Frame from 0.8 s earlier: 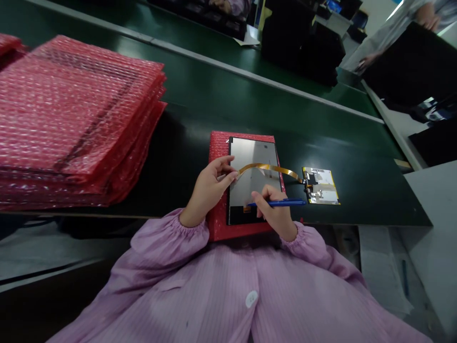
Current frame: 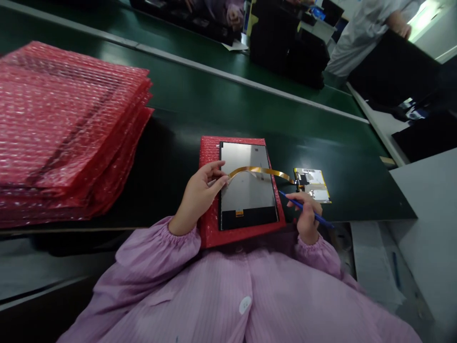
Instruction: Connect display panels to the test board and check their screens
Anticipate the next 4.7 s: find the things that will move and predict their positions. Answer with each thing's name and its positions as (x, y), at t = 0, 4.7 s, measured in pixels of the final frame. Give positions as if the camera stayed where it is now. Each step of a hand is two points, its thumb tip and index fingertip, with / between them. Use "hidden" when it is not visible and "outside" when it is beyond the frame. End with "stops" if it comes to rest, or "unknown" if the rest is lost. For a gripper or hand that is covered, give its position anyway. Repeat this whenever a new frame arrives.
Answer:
left hand: (230, 177)/(225, 164) outside
right hand: (304, 202)/(288, 199) (250, 227)/(244, 215)

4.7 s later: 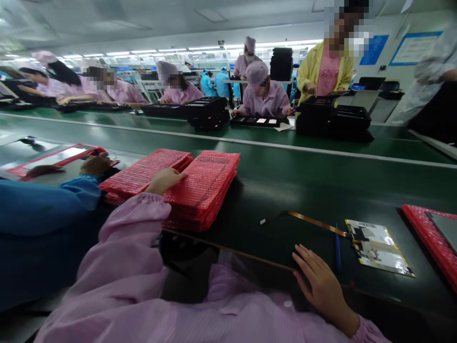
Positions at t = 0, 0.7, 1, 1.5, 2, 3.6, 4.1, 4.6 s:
red bubble wrap pouch: (204, 178) (216, 194) (254, 247) (254, 245) (252, 248) (283, 269) (275, 271) hidden
display panel with silver back: hidden hidden hidden hidden hidden hidden (359, 287) (380, 214)
left hand: (189, 174)/(179, 181) (205, 172)/(197, 177) (253, 224)/(243, 223) (252, 225)/(240, 229) (254, 223)/(244, 227) (267, 247)/(259, 247) (245, 252)/(253, 243) unknown
right hand: (298, 271)/(292, 255) (300, 268)/(294, 251) (314, 235)/(316, 221) (309, 239)/(311, 233) (318, 246)/(315, 249) unknown

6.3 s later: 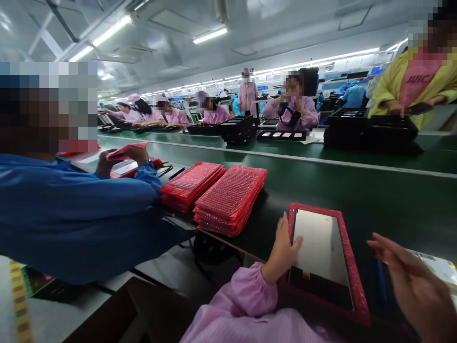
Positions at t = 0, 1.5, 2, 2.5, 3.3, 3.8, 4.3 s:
display panel with silver back: (319, 255) (317, 234) (319, 243) stops
orange flex ribbon cable: hidden (355, 236) (372, 229) (334, 237) (333, 240) stops
left hand: (305, 240)/(294, 217) (327, 265)/(324, 281) (308, 257)/(307, 248) (306, 284)/(312, 274) (301, 283)/(307, 282) (298, 284)/(308, 279) (302, 283)/(309, 273)

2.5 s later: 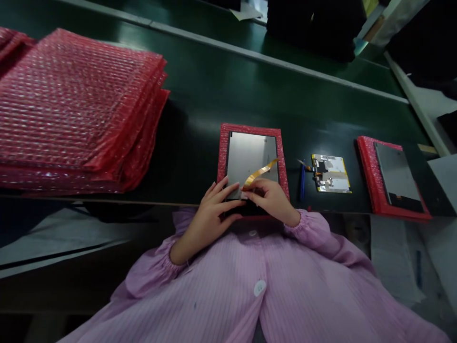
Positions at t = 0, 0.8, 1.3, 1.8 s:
left hand: (240, 213)/(246, 203) (235, 215)/(241, 212) (233, 216)/(242, 210) (236, 213)/(242, 204)

